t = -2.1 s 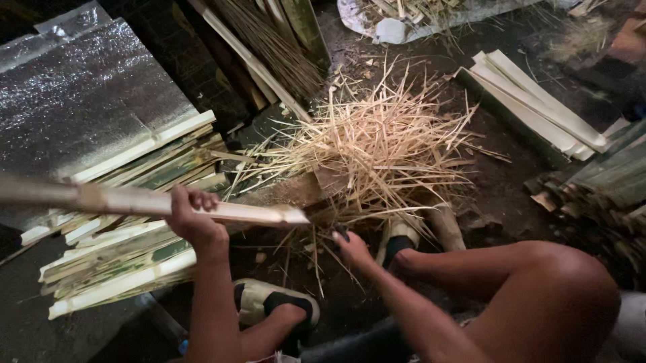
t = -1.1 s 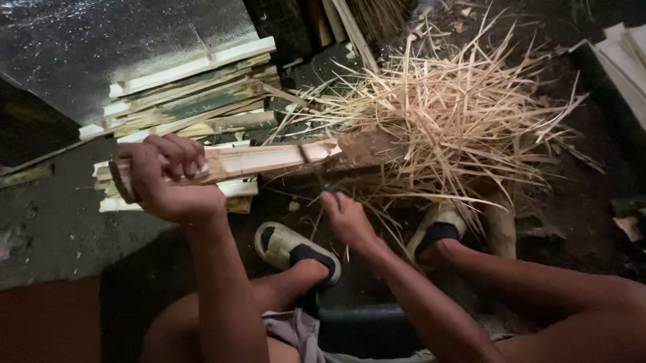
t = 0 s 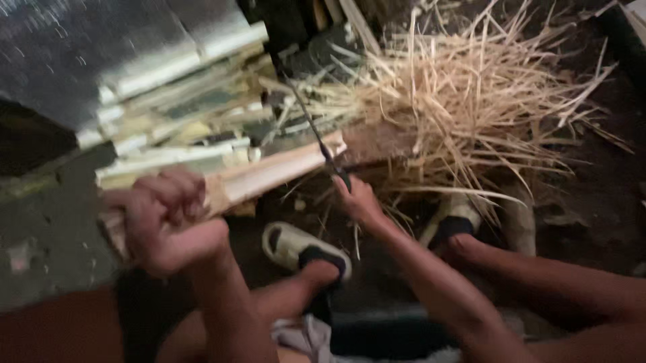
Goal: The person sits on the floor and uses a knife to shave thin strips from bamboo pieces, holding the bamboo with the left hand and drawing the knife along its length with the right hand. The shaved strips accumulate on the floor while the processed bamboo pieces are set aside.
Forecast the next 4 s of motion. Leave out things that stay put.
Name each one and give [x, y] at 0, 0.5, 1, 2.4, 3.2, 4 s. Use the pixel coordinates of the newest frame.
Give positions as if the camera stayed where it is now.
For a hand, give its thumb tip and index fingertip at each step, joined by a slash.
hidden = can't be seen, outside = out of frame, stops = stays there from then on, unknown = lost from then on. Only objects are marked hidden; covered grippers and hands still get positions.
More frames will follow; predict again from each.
split bamboo slat: [230, 188] [229, 196] [231, 192] [216, 180] [220, 217] [214, 185]
dark-handled knife: [321, 143] [314, 169] [309, 178] [355, 160] [297, 191] [350, 167]
left hand: [134, 200]/[162, 214] [164, 220]/[163, 234] [145, 215]/[158, 225] [119, 183]/[135, 197] [138, 225]/[163, 240] [112, 181]/[137, 207]
right hand: [331, 175]/[339, 191] [322, 195]/[330, 208] [342, 198]/[345, 204] [359, 191]/[367, 203] [314, 223]/[329, 229] [352, 187]/[361, 191]

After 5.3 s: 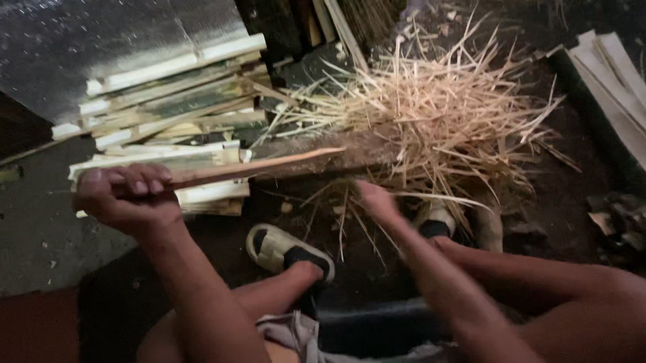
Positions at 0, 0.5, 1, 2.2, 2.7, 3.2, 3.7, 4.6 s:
split bamboo slat: [210, 174] [212, 176] [214, 177] [241, 167] [240, 169] [232, 163] [227, 164] [216, 171]
dark-handled knife: [348, 177] [322, 156] [362, 167] [288, 190] [334, 173] [344, 170] [362, 173] [354, 171]
left hand: [94, 173]/[120, 188] [94, 169]/[115, 189] [88, 179]/[121, 195] [178, 163]/[173, 155] [177, 176]/[181, 176] [161, 154]/[163, 162] [138, 157]/[151, 162] [131, 157]/[135, 170]
right hand: [355, 179]/[347, 180] [343, 187]/[346, 194] [364, 180]/[372, 192] [320, 218]/[324, 221] [339, 193]/[344, 200] [352, 186]/[359, 194] [373, 188]/[382, 196] [363, 188]/[372, 198]

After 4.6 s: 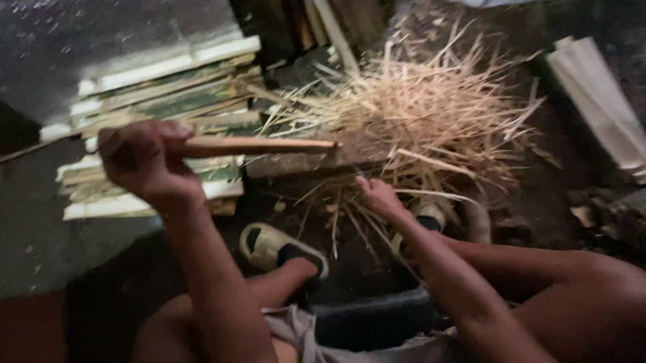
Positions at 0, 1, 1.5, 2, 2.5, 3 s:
split bamboo slat: [222, 146] [221, 149] [208, 149] [206, 151] [210, 161] [211, 161]
dark-handled knife: [349, 161] [361, 165] [338, 161] [313, 165] [300, 177] [345, 171]
left hand: [141, 126]/[144, 140] [121, 136]/[134, 147] [104, 149]/[112, 156] [92, 159]/[107, 159] [79, 159]/[116, 173] [95, 156]/[112, 167]
right hand: [358, 178]/[366, 188] [361, 181]/[364, 190] [354, 185]/[359, 192] [339, 190]/[346, 193] [334, 203]/[345, 203] [352, 182]/[356, 187]

